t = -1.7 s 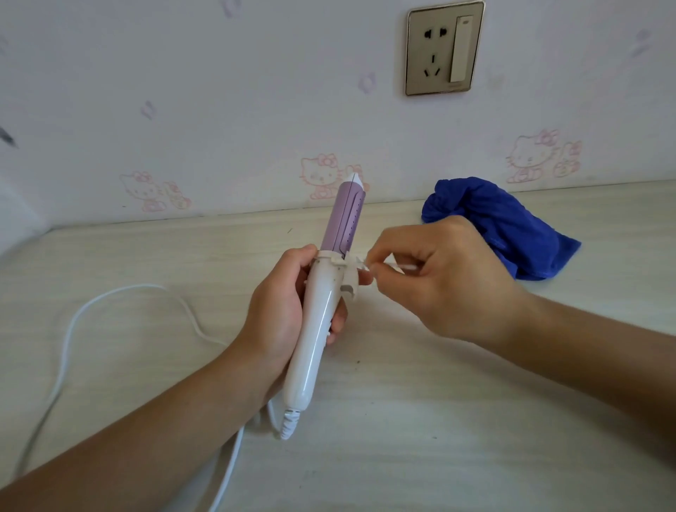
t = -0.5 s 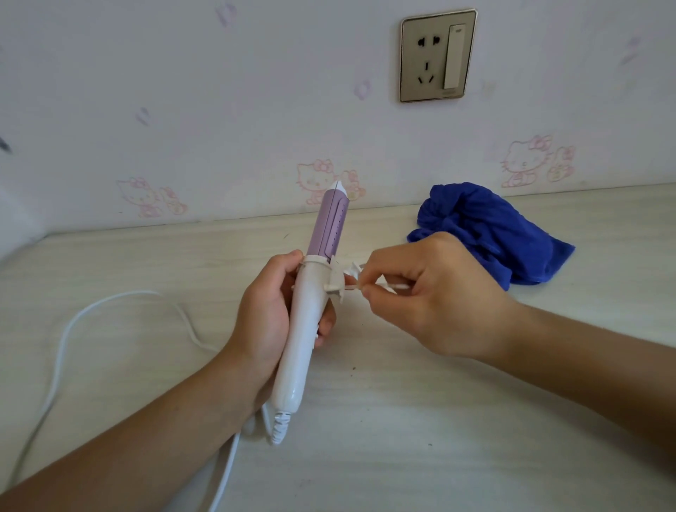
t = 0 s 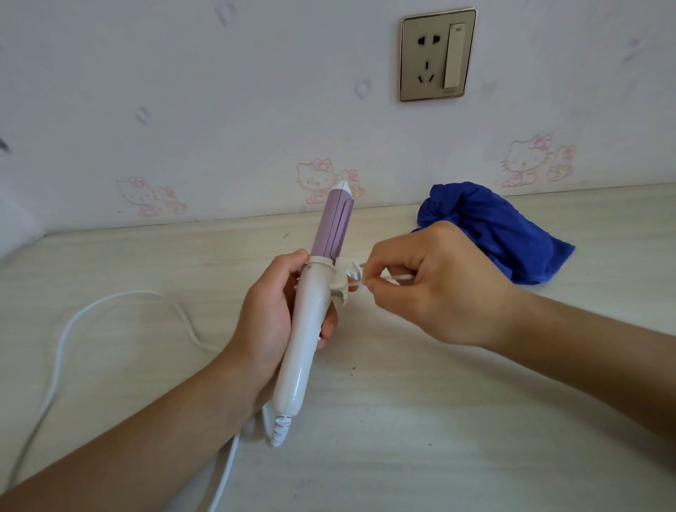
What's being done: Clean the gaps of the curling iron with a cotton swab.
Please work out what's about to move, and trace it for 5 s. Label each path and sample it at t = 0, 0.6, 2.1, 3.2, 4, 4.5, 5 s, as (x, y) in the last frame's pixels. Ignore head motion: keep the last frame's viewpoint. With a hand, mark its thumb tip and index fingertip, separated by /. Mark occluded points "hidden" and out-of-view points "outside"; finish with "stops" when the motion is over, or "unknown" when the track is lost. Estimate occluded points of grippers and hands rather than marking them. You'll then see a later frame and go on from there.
white and purple curling iron: (313, 303) (314, 304) (313, 286) (308, 284) (315, 264) stops
cotton swab: (368, 281) (374, 272) (355, 291) (348, 301) (347, 300) (355, 273) (354, 274)
left hand: (307, 253)/(339, 277) (306, 253)/(339, 273) (303, 242)/(346, 254) (313, 234)/(339, 245) (338, 231)/(345, 255) (321, 228)/(345, 247) (299, 222)/(350, 256)
right hand: (374, 274)/(377, 292) (380, 270)/(384, 286) (363, 286)/(362, 301) (358, 299)/(359, 314) (354, 298)/(343, 309) (363, 274)/(358, 286) (362, 275)/(358, 288)

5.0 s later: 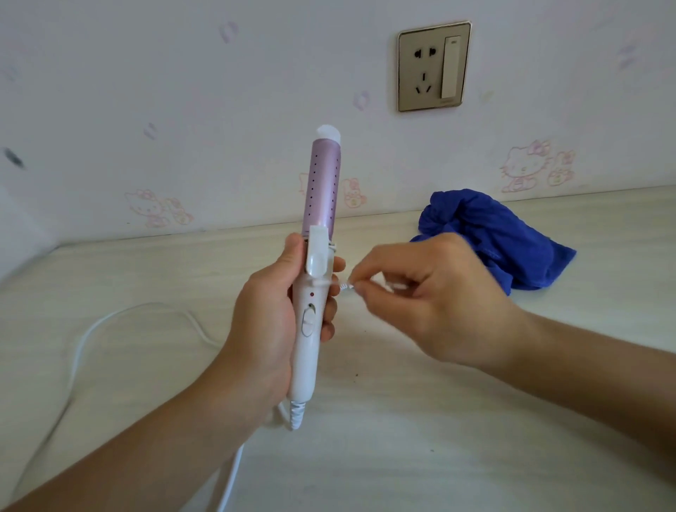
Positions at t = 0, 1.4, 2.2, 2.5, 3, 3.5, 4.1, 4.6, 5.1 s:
white and purple curling iron: (315, 274) (321, 278) (322, 281) (324, 282) (319, 280) (330, 289) (348, 316) stops
cotton swab: (355, 283) (367, 263) (356, 281) (352, 299) (371, 266) (395, 243) (407, 261) (409, 271) (416, 251)
left hand: (301, 232)/(351, 265) (298, 229)/(348, 264) (310, 236)/(352, 264) (326, 238)/(338, 276) (319, 247)/(347, 267) (335, 258)/(353, 290) (382, 316)/(353, 318) (384, 324)/(355, 320) (378, 310)/(375, 330)
right hand: (363, 283)/(359, 296) (373, 258)/(369, 270) (364, 281)/(358, 294) (361, 297)/(358, 314) (379, 263)/(377, 277) (402, 242)/(398, 255) (414, 262)/(413, 276) (413, 272)/(413, 286) (426, 250)/(425, 266)

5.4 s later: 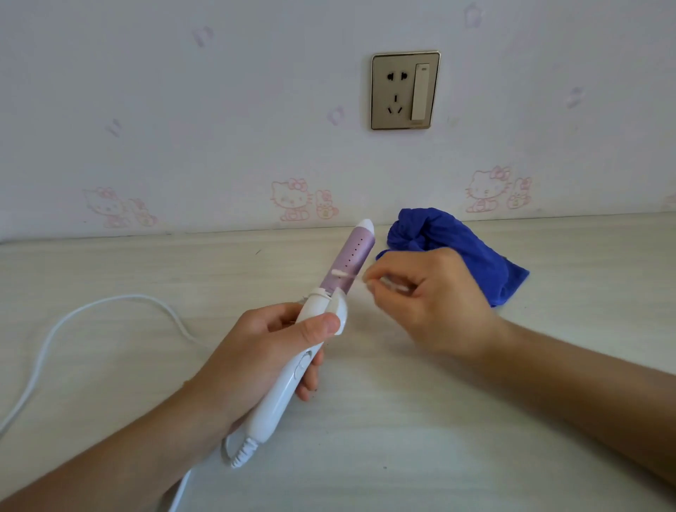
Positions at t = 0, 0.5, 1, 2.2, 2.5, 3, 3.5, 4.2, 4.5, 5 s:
white and purple curling iron: (311, 327) (310, 326) (308, 325) (307, 324) (307, 321) (304, 323) (302, 321) (299, 325) (297, 326) (302, 322)
cotton swab: (368, 280) (365, 275) (366, 264) (373, 253) (381, 236) (347, 287) (359, 261) (350, 278) (343, 293) (362, 253)
left hand: (340, 323)/(327, 349) (338, 344)/(333, 323) (304, 290)/(337, 313) (300, 314)/(328, 326) (303, 304)/(332, 298) (310, 311)/(332, 296) (298, 297)/(325, 321) (302, 297)/(318, 324) (309, 305)/(323, 309) (321, 337)/(324, 300)
right hand: (376, 279)/(375, 294) (375, 277)/(353, 279) (379, 265)/(355, 266) (386, 252)/(358, 250) (393, 237)/(362, 231) (361, 288)/(336, 296) (373, 260)/(350, 265) (364, 279)/(345, 288) (353, 289)/(336, 305) (376, 250)/(353, 251)

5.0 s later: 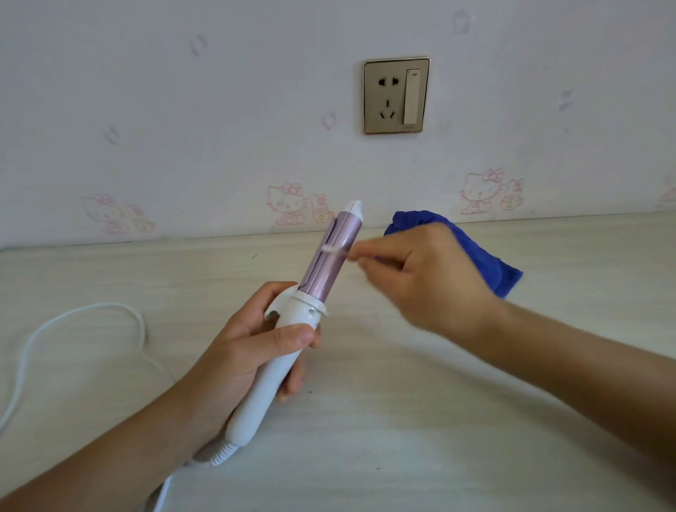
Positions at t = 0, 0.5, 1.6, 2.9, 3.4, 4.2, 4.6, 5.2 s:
white and purple curling iron: (296, 325) (298, 329) (298, 325) (301, 324) (304, 329) (304, 327) (306, 328) (309, 331)
cotton swab: (355, 257) (362, 255) (345, 273) (350, 279) (357, 268) (349, 286) (351, 292) (375, 257)
left hand: (314, 340)/(318, 303) (315, 338)/(320, 310) (285, 292)/(317, 341) (309, 310)/(311, 330) (315, 322)/(318, 338) (318, 323)/(320, 335) (320, 325)/(324, 336) (324, 328)/(327, 338)
right hand: (368, 253)/(346, 254) (373, 254)/(349, 255) (356, 268)/(340, 282) (362, 273)/(354, 285) (368, 271)/(363, 284) (354, 286)/(357, 299) (361, 294)/(388, 310) (381, 260)/(407, 279)

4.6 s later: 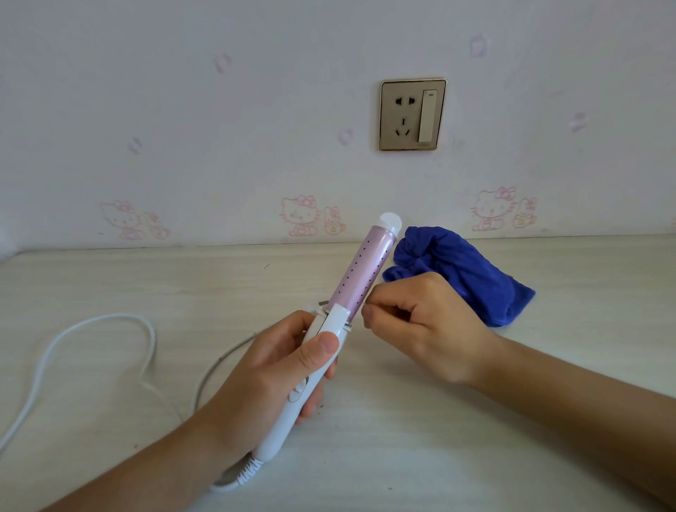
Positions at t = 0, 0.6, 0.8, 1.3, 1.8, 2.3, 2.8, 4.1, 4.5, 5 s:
white and purple curling iron: (321, 342) (324, 345) (321, 342) (320, 342) (321, 342) (318, 339) (318, 340) (312, 342) (314, 340) (306, 331)
cotton swab: (364, 306) (389, 272) (357, 314) (383, 265) (383, 264) (370, 277) (376, 271) (350, 324) (363, 304) (408, 237)
left hand: (336, 340)/(337, 351) (340, 343)/(341, 353) (335, 342)/(330, 356) (338, 337)/(335, 354) (338, 337)/(338, 354) (332, 330)/(333, 353) (331, 336)/(331, 353) (319, 329)/(317, 349) (321, 330)/(326, 350) (303, 312)/(331, 338)
right hand: (374, 308)/(401, 326) (395, 275)/(421, 296) (367, 320)/(398, 335) (391, 266)/(417, 293) (391, 264)/(405, 293) (380, 277)/(366, 291) (389, 267)/(370, 279) (364, 323)/(364, 348) (374, 297)/(364, 312) (417, 246)/(396, 257)

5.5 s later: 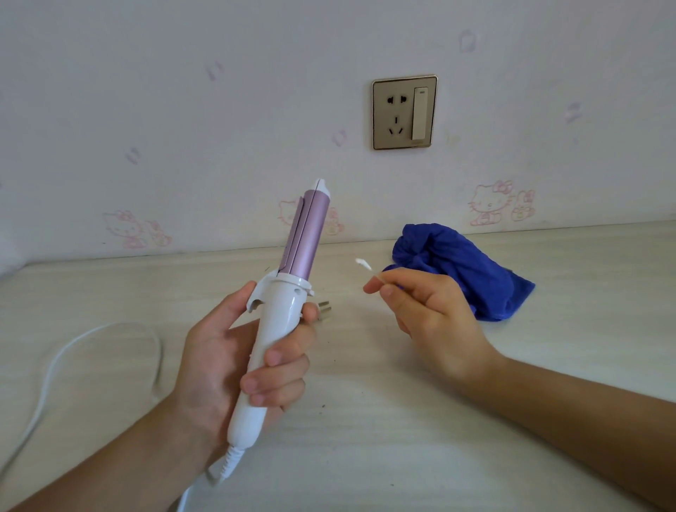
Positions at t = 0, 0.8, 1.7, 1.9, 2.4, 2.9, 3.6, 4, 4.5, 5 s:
white and purple curling iron: (281, 314) (298, 324) (311, 335) (308, 331) (314, 339) (314, 340) (319, 341) stops
cotton swab: (379, 278) (376, 280) (382, 283) (393, 259) (379, 258) (360, 306) (384, 260) (394, 244) (371, 289) (365, 299)
left hand: (266, 286)/(315, 313) (280, 289)/(342, 323) (297, 310)/(344, 342) (294, 306)/(340, 338) (299, 312)/(346, 345) (302, 317)/(345, 349) (321, 324)/(343, 344) (336, 332)/(345, 345) (344, 342)/(337, 353) (342, 339)/(338, 350)
right hand: (390, 285)/(372, 294) (385, 284)/(367, 287) (384, 281)/(369, 290) (400, 252)/(381, 265) (382, 265)/(375, 265) (368, 306)/(363, 318) (391, 262)/(385, 270) (403, 247)/(397, 257) (374, 288)/(371, 297) (370, 299)/(364, 307)

